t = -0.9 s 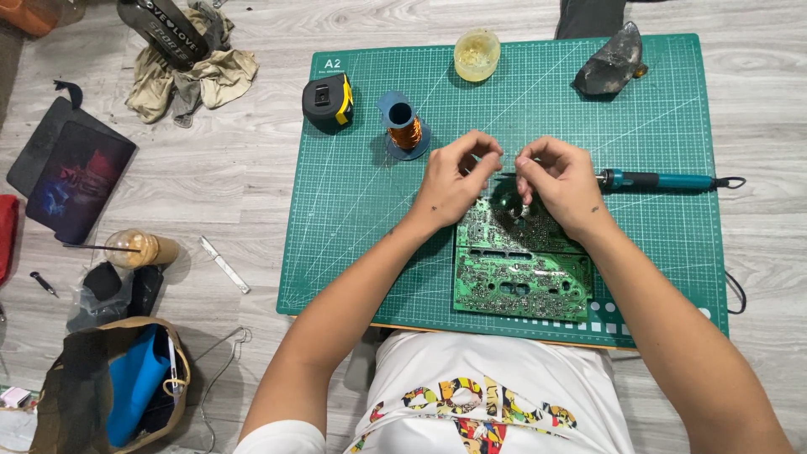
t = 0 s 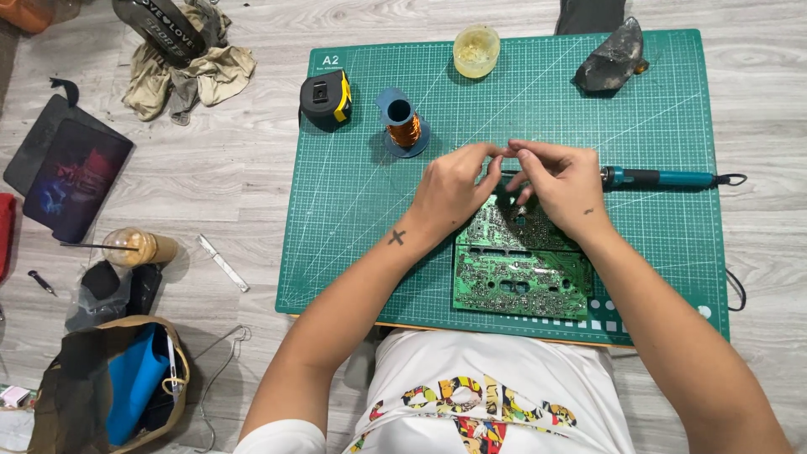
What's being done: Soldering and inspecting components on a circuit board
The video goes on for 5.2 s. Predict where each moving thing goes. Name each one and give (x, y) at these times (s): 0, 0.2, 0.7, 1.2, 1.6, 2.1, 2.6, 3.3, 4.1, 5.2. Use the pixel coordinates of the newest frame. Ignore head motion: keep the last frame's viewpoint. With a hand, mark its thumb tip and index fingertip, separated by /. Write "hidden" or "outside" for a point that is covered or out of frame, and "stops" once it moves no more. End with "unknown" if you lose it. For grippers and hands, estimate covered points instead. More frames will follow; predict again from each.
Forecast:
thin copper wire piece: (507, 150) (506, 149) (498, 153) (499, 155) (498, 156) (505, 158) (521, 147) (520, 148) (505, 148) (489, 153)
left hand: (495, 158)/(500, 154) (497, 159)/(499, 156) (493, 160)/(486, 171) (493, 158)/(486, 169) (492, 161)/(483, 171) (495, 165)/(489, 167) (529, 218)/(522, 219) (508, 152)/(522, 143) (501, 142)/(504, 143) (511, 157)/(513, 133)
right hand: (523, 154)/(512, 142) (521, 156)/(512, 139) (516, 161)/(505, 143) (516, 160)/(505, 147) (523, 156)/(504, 150) (522, 164)/(513, 152) (538, 145)/(532, 136) (535, 149)/(523, 143) (511, 172)/(511, 151) (523, 162)/(522, 160)

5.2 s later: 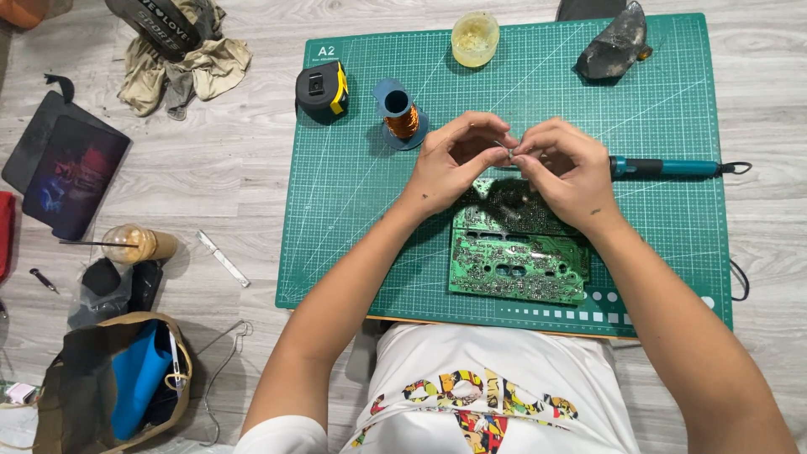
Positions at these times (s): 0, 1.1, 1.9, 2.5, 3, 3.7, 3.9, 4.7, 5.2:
thin copper wire piece: (485, 145) (458, 146) (461, 150) stops
left hand: (507, 149)/(509, 124) (503, 158)/(507, 137) (501, 165)/(507, 156) (501, 166)/(504, 159) (501, 165)/(507, 156) (501, 159)/(508, 156) (499, 161)/(506, 158) (491, 154)/(498, 155) (491, 152)/(498, 153)
right hand: (520, 153)/(519, 152) (516, 166)/(517, 165) (513, 169)/(515, 169) (514, 169)/(515, 167) (514, 169)/(517, 168) (512, 161)/(516, 165) stops

